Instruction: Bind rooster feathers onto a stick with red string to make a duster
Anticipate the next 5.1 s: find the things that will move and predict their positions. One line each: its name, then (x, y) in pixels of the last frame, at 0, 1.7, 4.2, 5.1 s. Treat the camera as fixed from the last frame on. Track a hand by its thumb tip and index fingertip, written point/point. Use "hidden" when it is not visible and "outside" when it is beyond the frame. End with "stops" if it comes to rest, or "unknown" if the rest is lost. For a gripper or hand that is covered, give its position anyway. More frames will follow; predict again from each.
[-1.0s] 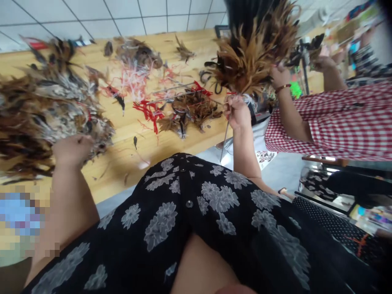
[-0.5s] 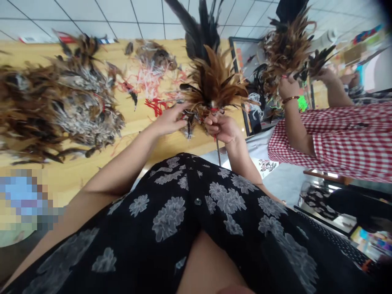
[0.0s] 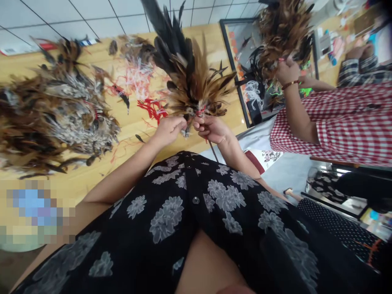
rooster feather duster on a stick: (193, 88) (175, 101) (170, 88) (178, 139)
red binding string: (189, 121) hidden hidden (167, 116)
left hand: (187, 122)/(184, 130) (188, 111)/(191, 113) unknown
right hand: (195, 122)/(203, 121) (189, 117)/(186, 117) (193, 109)/(190, 114) (195, 128)/(193, 134)

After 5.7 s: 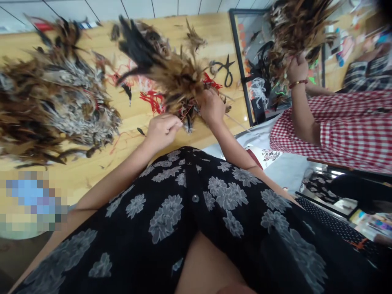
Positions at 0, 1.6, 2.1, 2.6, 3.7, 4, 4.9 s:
rooster feather duster on a stick: (181, 78) (216, 59) (220, 54) (194, 63) (199, 93) (189, 99) (166, 111)
red binding string: (187, 114) hidden hidden hidden (198, 118) (192, 120) (180, 130)
left hand: (182, 125)/(177, 131) (170, 125)/(168, 128) (175, 131)/(173, 133) (207, 114)/(202, 104) (185, 106)/(184, 120) (193, 118)/(190, 122) (178, 123)/(177, 133)
right hand: (206, 98)/(199, 97) (216, 87)/(221, 100) (215, 87)/(217, 88) (195, 107)/(200, 103) (201, 122)/(204, 115) (193, 127)/(197, 124) (174, 132)/(183, 135)

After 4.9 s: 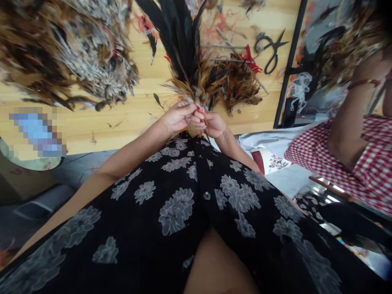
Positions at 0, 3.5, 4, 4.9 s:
rooster feather duster on a stick: (191, 82) hidden hidden (226, 87)
red binding string: (200, 109) hidden hidden (234, 106)
small tuft of brown feathers: hidden (207, 102) (203, 100) (193, 71)
left hand: (200, 101)/(196, 112) (208, 112)/(201, 111) (201, 114)/(195, 110) (190, 74)/(185, 71)

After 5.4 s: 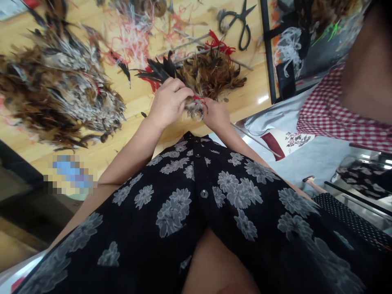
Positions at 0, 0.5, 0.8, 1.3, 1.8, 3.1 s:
rooster feather duster on a stick: (187, 91) (185, 87) (181, 86) (179, 83) (179, 83) (198, 67)
red binding string: (198, 100) (198, 102) (195, 99) (194, 95) (192, 96) (188, 100)
left hand: (190, 96)/(192, 96) (184, 101)/(190, 99) (188, 99)/(188, 97) (190, 98)/(187, 98) (186, 91)/(186, 97) (177, 105)/(178, 113)
right hand: (203, 105)/(201, 106) (202, 104)/(199, 104) (199, 102)/(196, 106) (186, 99)/(195, 111) (191, 91)/(201, 111) (217, 88)/(211, 89)

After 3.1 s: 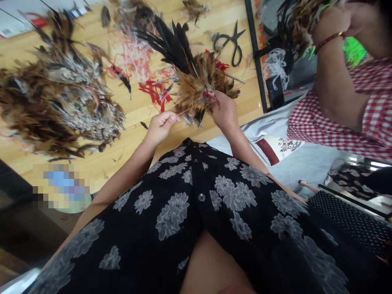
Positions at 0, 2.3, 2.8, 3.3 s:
rooster feather duster on a stick: (196, 82) (180, 71) (175, 71) (177, 70)
red binding string: (187, 111) (195, 100) (191, 100) (191, 100)
left hand: (177, 115)/(177, 123) (190, 95)/(188, 108) unknown
right hand: (213, 100)/(207, 100) (192, 76)/(193, 98) (177, 88)/(191, 106) (180, 86)/(193, 106)

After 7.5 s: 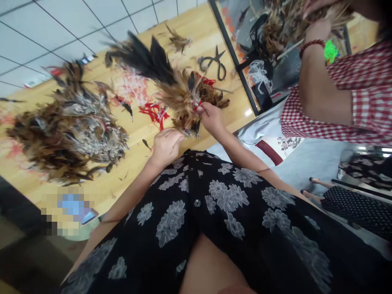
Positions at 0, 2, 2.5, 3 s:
rooster feather duster on a stick: (181, 92) (196, 103) (183, 163) hidden
red binding string: (190, 121) (177, 126) hidden hidden
left hand: (182, 137)/(181, 144) (146, 139)/(150, 144) unknown
right hand: (194, 104)/(196, 114) (216, 108)/(213, 110) (200, 146)/(194, 152) unknown

